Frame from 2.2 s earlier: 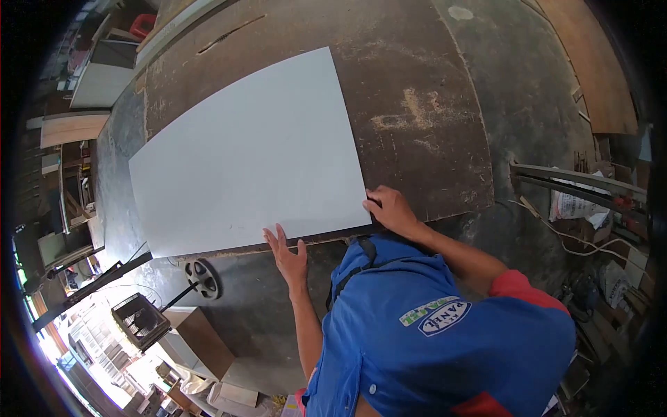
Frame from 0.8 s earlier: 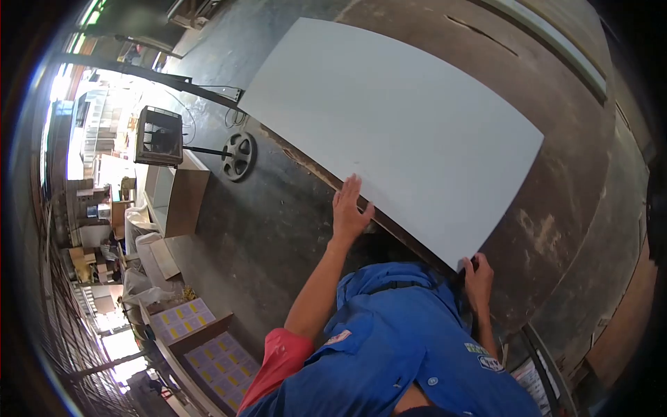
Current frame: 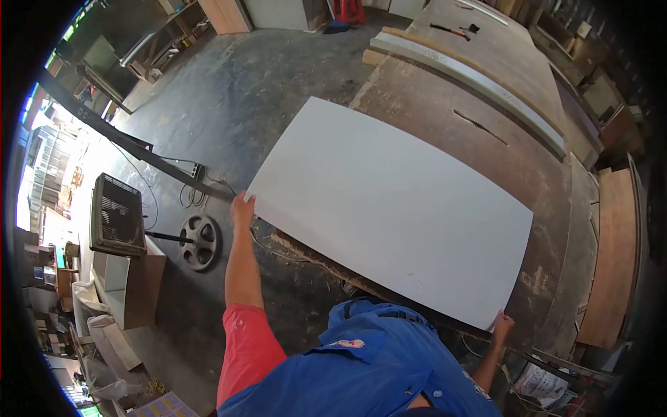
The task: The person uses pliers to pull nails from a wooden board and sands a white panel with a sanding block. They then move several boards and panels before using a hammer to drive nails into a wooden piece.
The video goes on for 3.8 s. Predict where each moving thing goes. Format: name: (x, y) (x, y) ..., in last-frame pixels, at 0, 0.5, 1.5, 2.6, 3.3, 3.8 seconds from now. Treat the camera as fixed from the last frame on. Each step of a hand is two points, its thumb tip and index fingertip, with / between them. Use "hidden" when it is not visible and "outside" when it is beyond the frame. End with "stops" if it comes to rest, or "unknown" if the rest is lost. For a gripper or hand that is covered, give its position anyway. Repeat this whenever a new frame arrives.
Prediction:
white laminated panel: (396, 208) (393, 205) (393, 209) (393, 213) (395, 220) (396, 222)
left hand: (253, 194)/(242, 188) (253, 193)/(247, 192) (254, 205)/(250, 203) (251, 201)/(246, 199) (251, 202)/(246, 203) (249, 202)/(250, 207)
right hand: (500, 309)/(499, 316) (502, 307)/(501, 316) (481, 329)/(481, 328) (489, 325)/(489, 326) (490, 324)/(490, 327) (489, 323)/(477, 328)

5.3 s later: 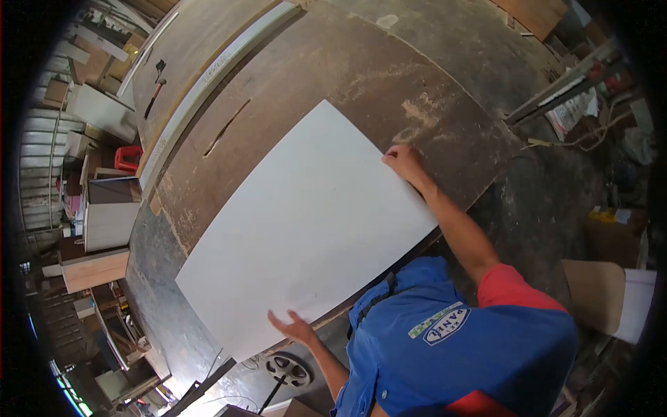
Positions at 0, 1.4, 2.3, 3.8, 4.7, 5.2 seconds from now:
white laminated panel: (304, 231) (257, 274) stops
left hand: (288, 311)/(268, 311) (374, 351)/(363, 354) (345, 385)/(345, 382) (229, 342)/(231, 339) (168, 247)/(171, 244) (174, 225)/(178, 223)
right hand: (384, 156)/(390, 156) (336, 158)/(329, 143) (241, 334)/(231, 319) (179, 280)/(176, 276) (173, 279)/(172, 275) (70, 323)/(65, 325)

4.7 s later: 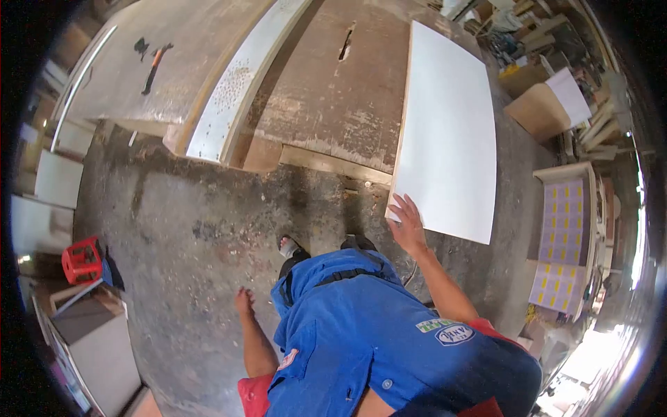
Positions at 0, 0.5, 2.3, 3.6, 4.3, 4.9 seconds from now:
white laminated panel: (450, 123) (450, 123) (450, 123) (454, 140) (461, 139) (463, 167)
left hand: (247, 286)/(245, 282) (245, 238)/(246, 235) unknown

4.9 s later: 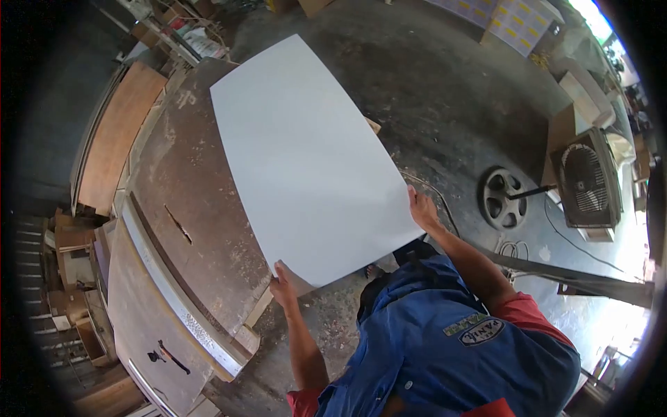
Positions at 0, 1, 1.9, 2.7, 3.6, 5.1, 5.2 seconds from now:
white laminated panel: (307, 158) (316, 176) (303, 173) (316, 174) (310, 166) stops
left hand: (277, 262)/(282, 272) (287, 292)/(284, 288) (288, 297)/(286, 293) (284, 289)/(284, 289) (399, 246)/(406, 222) (412, 237)/(421, 206) (392, 249)/(397, 216)
right hand: (409, 186)/(412, 196) (423, 233)/(424, 218) (425, 226)/(426, 219) (426, 223)/(432, 224) (463, 269)/(466, 275) (472, 256)/(469, 260) (463, 237)/(462, 236)

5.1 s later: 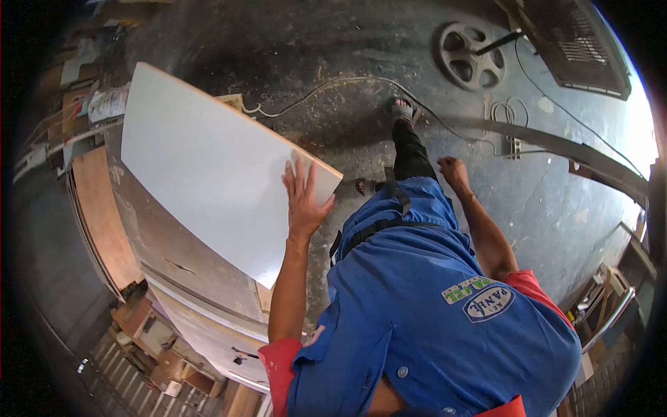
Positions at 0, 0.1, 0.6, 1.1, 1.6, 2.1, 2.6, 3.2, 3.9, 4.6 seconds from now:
white laminated panel: (214, 167) (214, 167) (234, 168) (235, 156) (213, 168) (213, 168) (213, 168) (213, 168) (162, 146) (127, 126)
small thin black hand tool: hidden hidden hidden (345, 175) (366, 148) hidden hidden hidden hidden hidden
left hand: (328, 194)/(315, 162) (315, 215)/(294, 188) (273, 276)/(248, 276) (272, 279)/(251, 276) (252, 262)/(232, 261) (238, 202)/(226, 209) (234, 204)/(227, 216) (150, 72)/(135, 81) (139, 69)/(137, 71) (134, 98)/(131, 107)
right hand: (438, 159)/(438, 162) (407, 151)/(408, 148) (341, 179)/(343, 170) (341, 176)/(344, 169) (362, 152)/(366, 143) (437, 50)/(443, 52) (347, 16)/(351, 16) outside (176, 12)/(181, 9) (143, 73)/(144, 77)

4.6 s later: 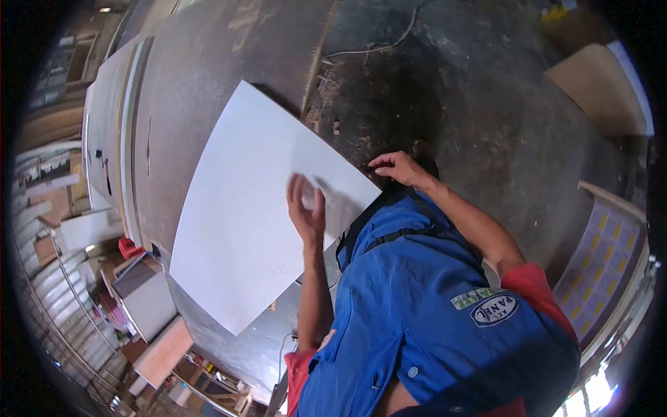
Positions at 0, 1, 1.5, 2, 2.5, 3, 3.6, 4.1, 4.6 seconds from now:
white laminated panel: (261, 208) (272, 225) (296, 258) (298, 250) (298, 250) (312, 258) (322, 261) (312, 251) (293, 247)
small thin black hand tool: hidden (413, 155) (398, 222) (339, 154) (341, 161) (390, 249) (413, 278) (400, 263) (360, 186)
left hand: (318, 189)/(305, 176) (356, 223)/(358, 213) (371, 285)/(374, 276) (370, 291)/(374, 281) (370, 291)/(373, 282) (374, 289)/(375, 277) (375, 290)/(376, 277) (374, 290)/(375, 277) (373, 294)/(376, 287)
right hand: (377, 168)/(370, 164) (415, 150)/(412, 148) (398, 224)/(395, 219) (346, 156)/(341, 149) (352, 163)/(342, 158) (400, 247)/(392, 246) (418, 277)/(412, 274) (407, 256)/(399, 258) (364, 181)/(358, 183)

